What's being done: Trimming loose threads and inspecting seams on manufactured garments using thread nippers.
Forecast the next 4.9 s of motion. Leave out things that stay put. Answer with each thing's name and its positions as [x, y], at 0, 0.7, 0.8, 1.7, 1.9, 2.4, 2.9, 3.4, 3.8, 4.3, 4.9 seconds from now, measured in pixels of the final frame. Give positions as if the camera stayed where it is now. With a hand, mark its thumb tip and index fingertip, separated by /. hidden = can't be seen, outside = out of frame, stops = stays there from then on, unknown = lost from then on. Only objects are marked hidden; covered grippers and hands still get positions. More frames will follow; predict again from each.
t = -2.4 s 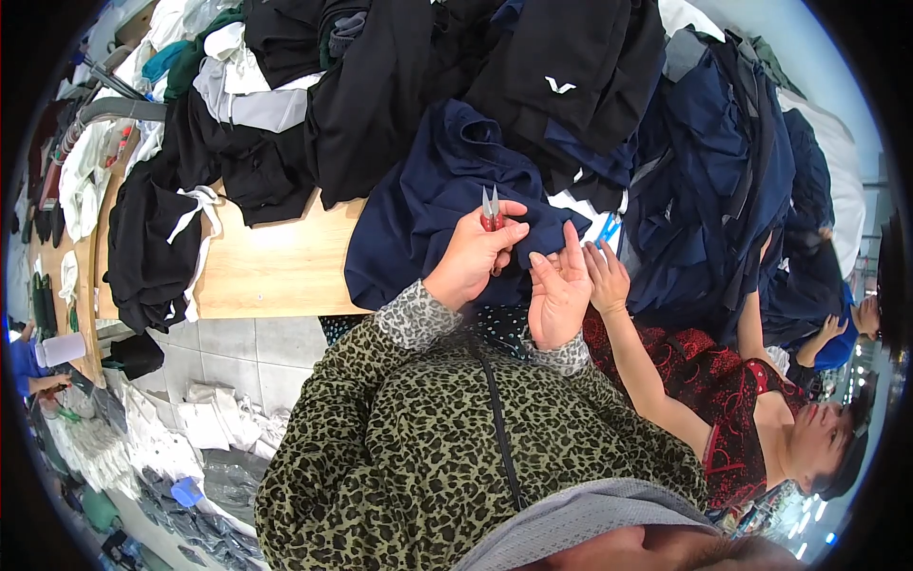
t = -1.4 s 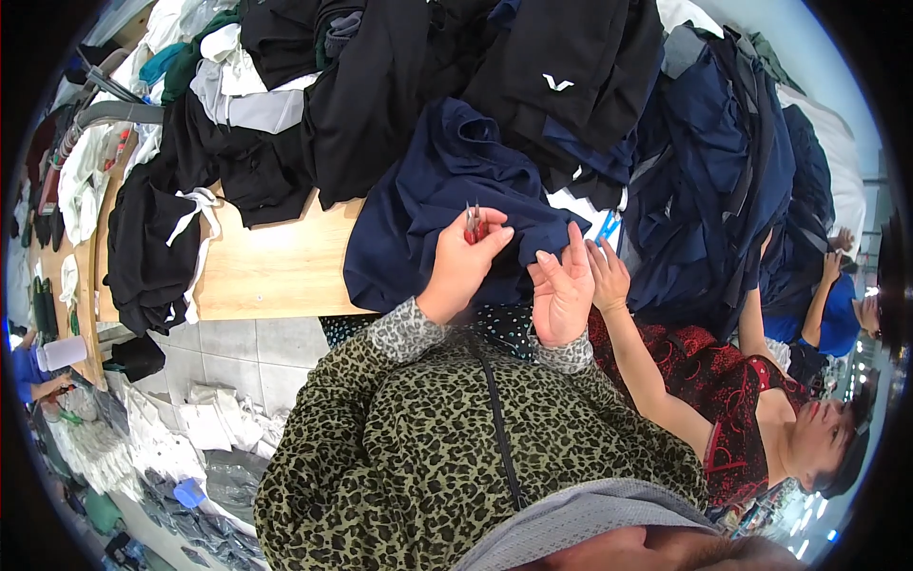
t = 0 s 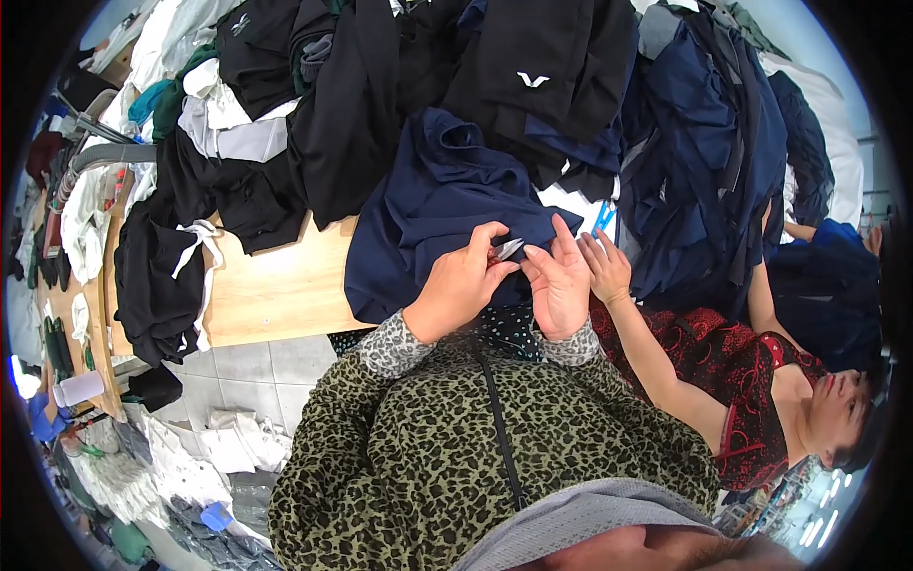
red thread nippers: [501, 253] [459, 244] [465, 237] [474, 227] [473, 227] [471, 239] [444, 243] [447, 246] stops
navy blue garment: [445, 211] [442, 208] [440, 209] [438, 207] [438, 207] [437, 207] [429, 208] stops
left hand: [510, 267]/[499, 231] [485, 241]/[480, 221] [496, 239]/[491, 221] [502, 237]/[503, 217] [502, 237]/[502, 218] [509, 243]/[493, 218] [477, 255]/[469, 221] [477, 255]/[472, 222] [483, 250]/[475, 223] [483, 251]/[473, 228] [488, 255]/[480, 230]
right hand: [533, 250]/[553, 216] [526, 256]/[556, 213] [520, 260]/[550, 211] [519, 268]/[542, 212] [515, 264]/[545, 208] [533, 248]/[535, 215] [526, 254]/[520, 223] [521, 252]/[520, 221] [515, 257]/[521, 226] stops

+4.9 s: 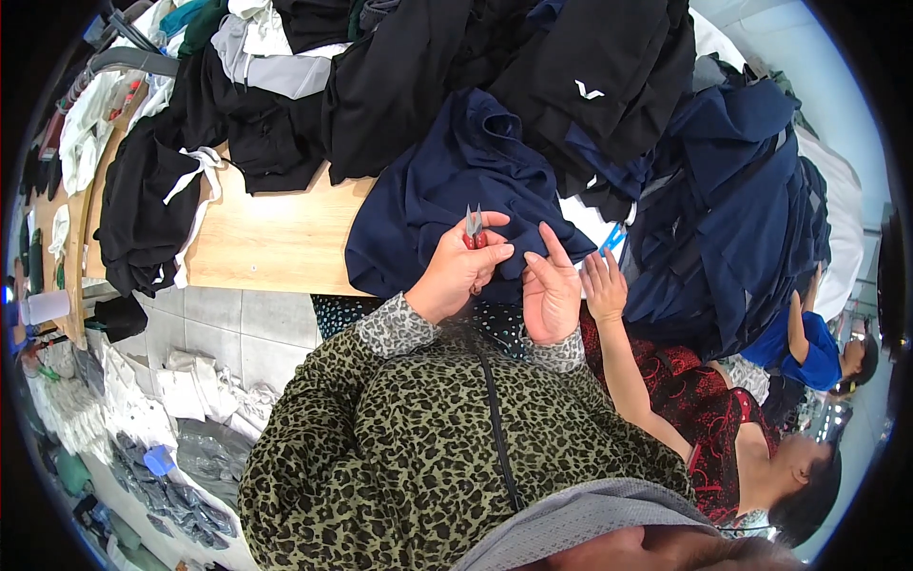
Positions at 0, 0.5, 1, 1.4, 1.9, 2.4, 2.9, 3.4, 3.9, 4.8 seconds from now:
red thread nippers: [475, 233] [475, 235] [475, 235] [480, 236] [476, 240] [478, 277] [479, 312] [392, 265] [427, 272] [416, 263]
navy blue garment: [456, 190] [455, 192] [455, 193] [459, 194] [471, 192] [481, 203] [480, 200] [468, 207] [467, 215] [488, 204]
left hand: [510, 248]/[505, 222] [507, 245]/[506, 223] [507, 245]/[505, 223] [513, 255]/[512, 228] [506, 274]/[512, 256] [489, 305]/[508, 299] [478, 314]/[494, 306] [415, 268]/[412, 263] [453, 279]/[449, 275] [433, 246]/[440, 221]
right hand: [529, 255]/[540, 224] [533, 254]/[538, 227] [535, 254]/[532, 229] [531, 258]/[546, 221] [556, 283]/[535, 269] [567, 258]/[574, 262] [546, 269]/[552, 267] [501, 247]/[507, 244] [498, 310]/[483, 337] [554, 260]/[528, 230]

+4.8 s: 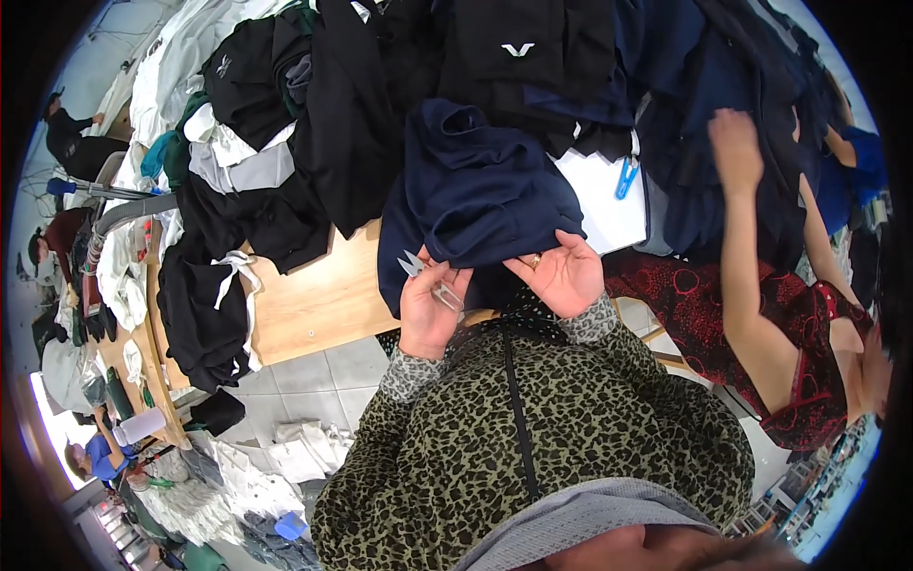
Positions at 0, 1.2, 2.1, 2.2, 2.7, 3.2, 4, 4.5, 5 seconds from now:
red thread nippers: [432, 283] [477, 241] [491, 255] [488, 255] [480, 247] [495, 255] [507, 272] [494, 264] [505, 268]
left hand: [441, 262]/[440, 236] [515, 251]/[511, 237] [521, 255]/[516, 230] [520, 256]/[517, 233] [515, 254]/[513, 233] [525, 246]/[519, 228] [520, 267]/[521, 250] [511, 257]/[511, 243] [513, 260]/[514, 246]
right hand: [562, 228]/[525, 209] [557, 230]/[543, 223] [557, 227]/[548, 216] [556, 227]/[547, 217] [553, 226]/[550, 214] [542, 236]/[541, 221] stops

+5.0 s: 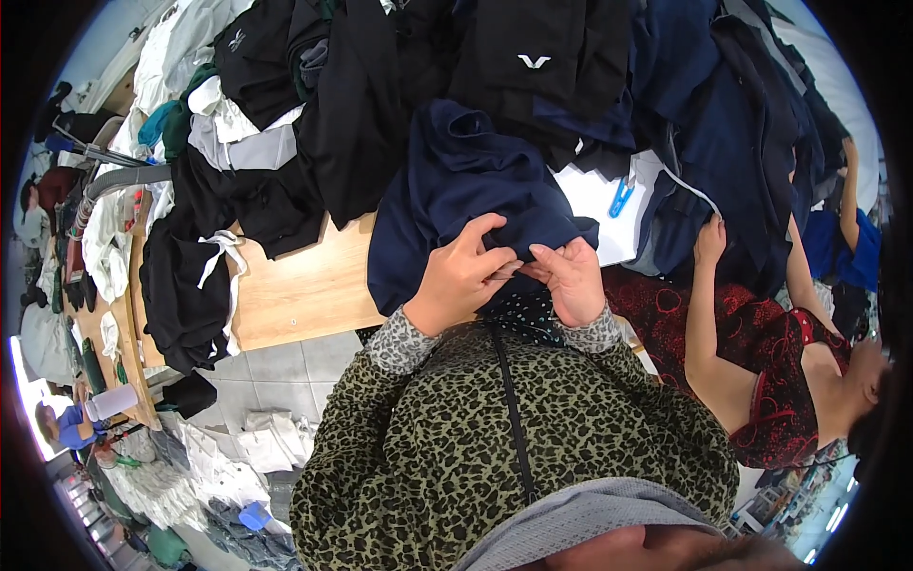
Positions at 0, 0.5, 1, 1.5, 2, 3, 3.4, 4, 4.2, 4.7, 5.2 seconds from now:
red thread nippers: [499, 271] [505, 262] [471, 245] [447, 228] [470, 241] [467, 237] [471, 235] [478, 249] [478, 249] [476, 254] [330, 258]
navy blue garment: [468, 197] [470, 198] [471, 198] [469, 198] [468, 198] [462, 197] [462, 197] [463, 197] [462, 197] [462, 199] [468, 220]
left hand: [507, 264]/[510, 251] [505, 255]/[505, 247] [501, 247]/[495, 245] [474, 229]/[476, 235] [506, 255]/[503, 229] [500, 246]/[497, 223] [501, 241]/[498, 225] [504, 245]/[497, 236] [507, 249]/[501, 237] [498, 243]/[495, 241] [335, 246]/[331, 246]
right hand: [537, 245]/[537, 228] [526, 252]/[531, 228] [531, 247]/[532, 234] [538, 241]/[535, 237] [534, 235]/[531, 212] [544, 235]/[548, 223] [542, 242]/[546, 219] [532, 241]/[542, 209] [527, 247]/[541, 211] [522, 250]/[535, 218] [543, 209]/[541, 188]

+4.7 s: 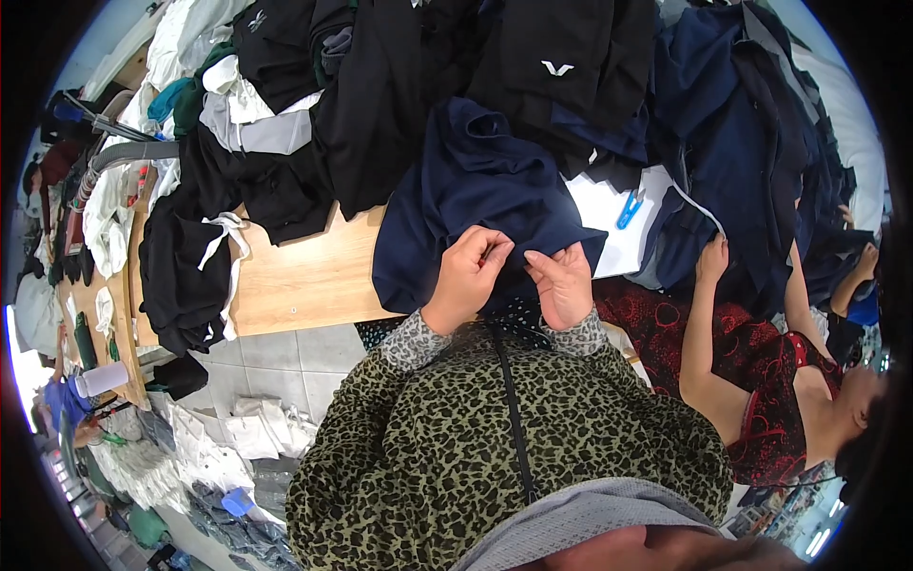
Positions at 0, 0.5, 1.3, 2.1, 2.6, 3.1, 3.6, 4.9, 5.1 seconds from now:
red thread nippers: [486, 256] [337, 248] [337, 261] [342, 262] [340, 269] [332, 272] [364, 270] [373, 256] [355, 272]
navy blue garment: [476, 200] [480, 221] [476, 223] [659, 10] [603, 64] stops
black garment: [372, 111] [372, 111] [372, 111] [372, 111] [372, 111] [418, 4] [460, 207] [480, 194] [472, 204]
left hand: [509, 246]/[506, 244] [343, 236]/[339, 236] [340, 257]/[333, 256] [345, 257]/[337, 255] [344, 264]/[336, 262] [336, 261]/[331, 258] [376, 252]/[373, 246] [369, 260]/[367, 240] [353, 270]/[349, 251]
right hand: [531, 254]/[546, 224] [554, 216]/[554, 195] [513, 183]/[521, 160] unknown

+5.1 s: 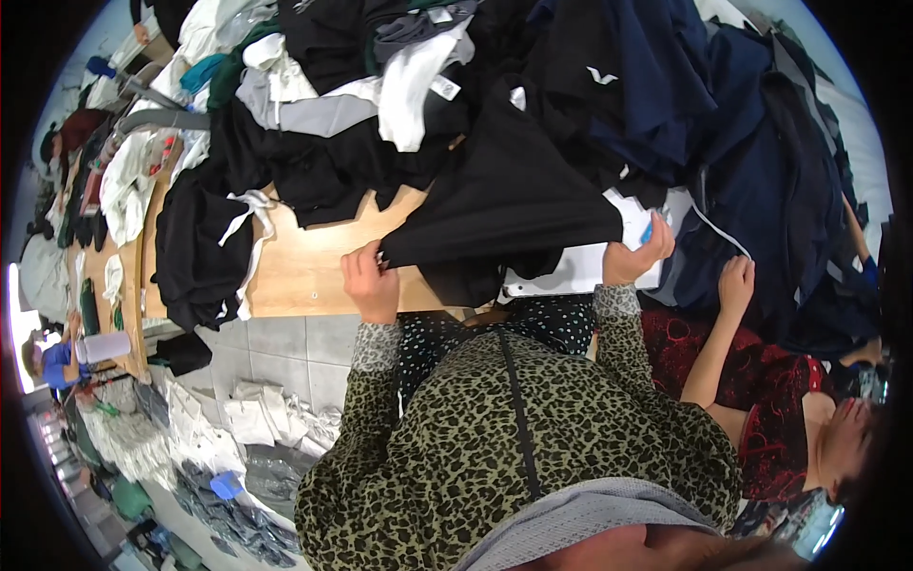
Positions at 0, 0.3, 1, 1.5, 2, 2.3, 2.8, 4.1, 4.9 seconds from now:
red thread nippers: [381, 263] [374, 269] [385, 274] [393, 278] [451, 267] [490, 260] [421, 285] [408, 250] [472, 241]
black garment: [502, 207] [498, 210] [502, 197] [496, 209] [494, 202] [492, 197] [506, 222] [500, 226] [494, 209]
left hand: [379, 261]/[377, 241] [379, 270]/[375, 252] [454, 246]/[457, 223] [403, 259]/[397, 252] [466, 269]/[458, 239] [501, 257]/[502, 234] [429, 268]/[430, 258] [425, 236]/[429, 235] [502, 240]/[500, 236]
right hand: [622, 217]/[655, 213] [616, 222]/[648, 216] [574, 242]/[575, 224] [619, 235]/[627, 217] [566, 247]/[566, 231] [559, 252]/[561, 227] [601, 253]/[618, 222] [594, 223]/[578, 233] [537, 225]/[554, 191]

